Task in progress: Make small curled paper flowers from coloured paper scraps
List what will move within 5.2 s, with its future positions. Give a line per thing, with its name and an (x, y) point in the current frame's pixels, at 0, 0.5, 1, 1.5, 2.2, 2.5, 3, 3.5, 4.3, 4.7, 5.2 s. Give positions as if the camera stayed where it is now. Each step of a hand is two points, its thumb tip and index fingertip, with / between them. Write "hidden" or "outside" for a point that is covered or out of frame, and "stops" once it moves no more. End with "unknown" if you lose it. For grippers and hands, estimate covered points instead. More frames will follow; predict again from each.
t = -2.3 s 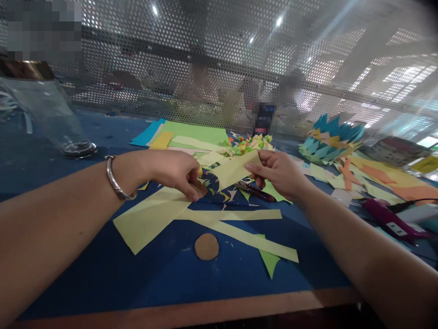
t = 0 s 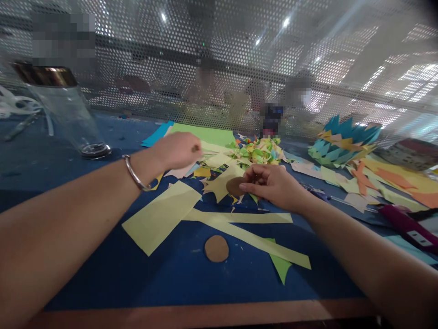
pale yellow paper piece: (224, 183) (223, 185) (223, 185) (229, 182) (242, 171) (242, 174) (237, 196) (236, 200) (251, 161) (252, 164) (251, 167)
brown cardboard disc: (235, 186) (235, 192) (252, 169) (260, 159) (242, 182) (239, 187) (238, 192) (237, 194) (239, 176) (242, 181) (241, 185)
right hand: (240, 187)/(248, 187) (239, 191)/(245, 191) (255, 169)/(262, 171) (265, 159)/(271, 161) (246, 180)/(253, 182) (245, 185)/(250, 185) (244, 191)/(248, 191) (245, 193)/(244, 192) (247, 176)/(253, 151) (248, 174)/(242, 168) (246, 178)/(242, 175)

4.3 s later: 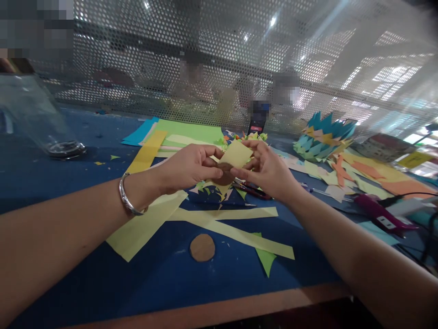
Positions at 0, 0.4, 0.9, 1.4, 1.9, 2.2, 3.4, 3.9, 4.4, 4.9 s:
pale yellow paper piece: (235, 158) (236, 161) (235, 164) (235, 164) (235, 165) (235, 165) (219, 140) (222, 134) (217, 131) (220, 133)
brown cardboard disc: (224, 174) (226, 178) (225, 182) (225, 184) (225, 185) (225, 185) (217, 158) (225, 154) (221, 151) (224, 155)
dark red thread snips: (254, 191) (254, 191) (254, 191) (254, 191) (254, 191) (254, 191) hidden (233, 182) (245, 158) (242, 157)
left hand: (225, 178)/(229, 167) (227, 179)/(228, 169) (228, 185)/(227, 174) (228, 186)/(228, 174) (227, 187)/(227, 175) (227, 187)/(227, 174) (222, 160)/(213, 156) (229, 156)/(223, 154) (225, 153)/(216, 151) (228, 156)/(220, 154)
right hand: (232, 173)/(238, 148) (232, 171)/(227, 165) (230, 175)/(227, 172) (228, 176)/(229, 173) (229, 177)/(228, 172) (229, 177)/(228, 172) (242, 180)/(248, 183) (236, 166)/(234, 168) (247, 145)/(249, 164) (243, 148)/(252, 166)

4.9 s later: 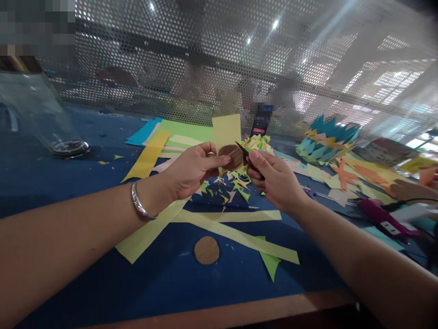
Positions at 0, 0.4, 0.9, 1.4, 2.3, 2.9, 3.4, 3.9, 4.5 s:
pale yellow paper piece: (227, 135) (227, 137) (229, 137) (235, 138) (239, 140) (240, 139) (240, 138) (241, 140) (244, 142)
right hand: (250, 150)/(258, 169) (250, 151)/(257, 169) (250, 153)/(258, 169) (250, 157)/(257, 172) (249, 157)/(251, 172) (249, 154)/(248, 171) stops

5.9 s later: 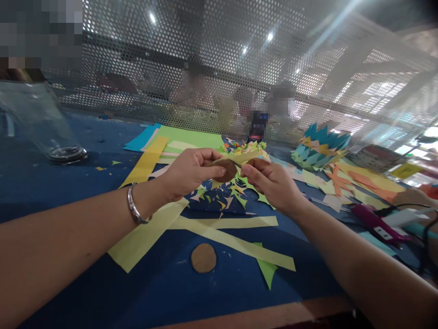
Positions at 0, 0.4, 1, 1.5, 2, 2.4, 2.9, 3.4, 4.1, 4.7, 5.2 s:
pale yellow paper piece: (239, 158) (239, 158) (239, 159) (237, 161) (225, 165) (218, 170) (219, 163) (221, 156) stops
brown cardboard disc: (224, 170) (222, 170) (222, 171) (222, 172) (220, 176) (223, 179) (231, 171) (224, 167) (225, 168) stops
dark red thread snips: (240, 167) (239, 167) (238, 166) (238, 168) (236, 168) (244, 169) (255, 162) (242, 164) (242, 167) stops
left hand: (231, 172)/(229, 167) (229, 172)/(224, 168) (229, 172)/(226, 168) (227, 173)/(225, 169) (226, 178)/(227, 174) (228, 183)/(228, 177) (239, 175)/(239, 171) (232, 171)/(233, 167) (234, 173)/(234, 168) (234, 173)/(233, 169) (235, 175)/(231, 174)
right hand: (244, 167)/(249, 181) (242, 168)/(247, 180) (242, 167)/(248, 180) (241, 168)/(247, 181) (240, 170)/(246, 183) (231, 178)/(239, 179) (239, 170)/(245, 174) (247, 164)/(245, 177) (242, 171)/(247, 184) (243, 170)/(253, 185) (243, 171)/(253, 186)

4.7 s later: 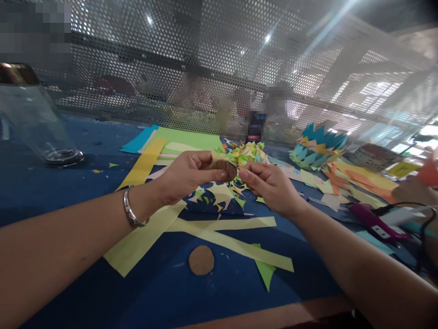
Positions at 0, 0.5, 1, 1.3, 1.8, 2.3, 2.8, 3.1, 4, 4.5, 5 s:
pale yellow paper piece: (220, 158) (220, 159) (221, 162) (221, 163) (222, 165) (214, 158) (209, 156) (214, 162) (217, 162) stops
left hand: (231, 175)/(231, 170) (232, 176)/(229, 175) (230, 180)/(230, 178) (227, 182)/(227, 180) (231, 184)/(227, 177) (231, 169)/(229, 167) (227, 167)/(224, 165) (231, 176)/(230, 173) (229, 180)/(231, 178) (226, 182)/(230, 178) (224, 184)/(231, 179)
right hand: (240, 172)/(251, 186) (240, 172)/(251, 187) (239, 174)/(252, 188) (239, 176)/(253, 188) (228, 183)/(235, 183) (243, 164)/(241, 176) (243, 163)/(244, 182) (242, 166)/(243, 185) (241, 171)/(250, 188) (240, 173)/(250, 189) (238, 173)/(252, 190)

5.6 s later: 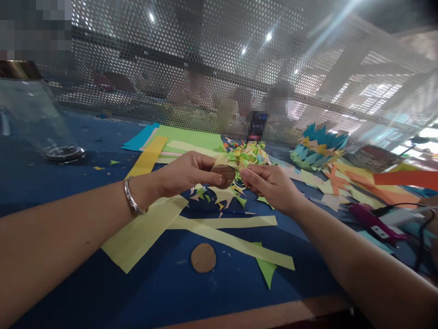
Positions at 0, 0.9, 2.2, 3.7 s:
brown cardboard disc: (223, 175) (223, 177) (221, 173) (219, 164)
left hand: (226, 183)/(232, 180) (226, 185)/(233, 182) (227, 180)/(221, 176) (228, 165)/(226, 164)
right hand: (241, 172)/(252, 189) (242, 172)/(251, 190) (233, 179)/(245, 186) (244, 164)/(244, 184)

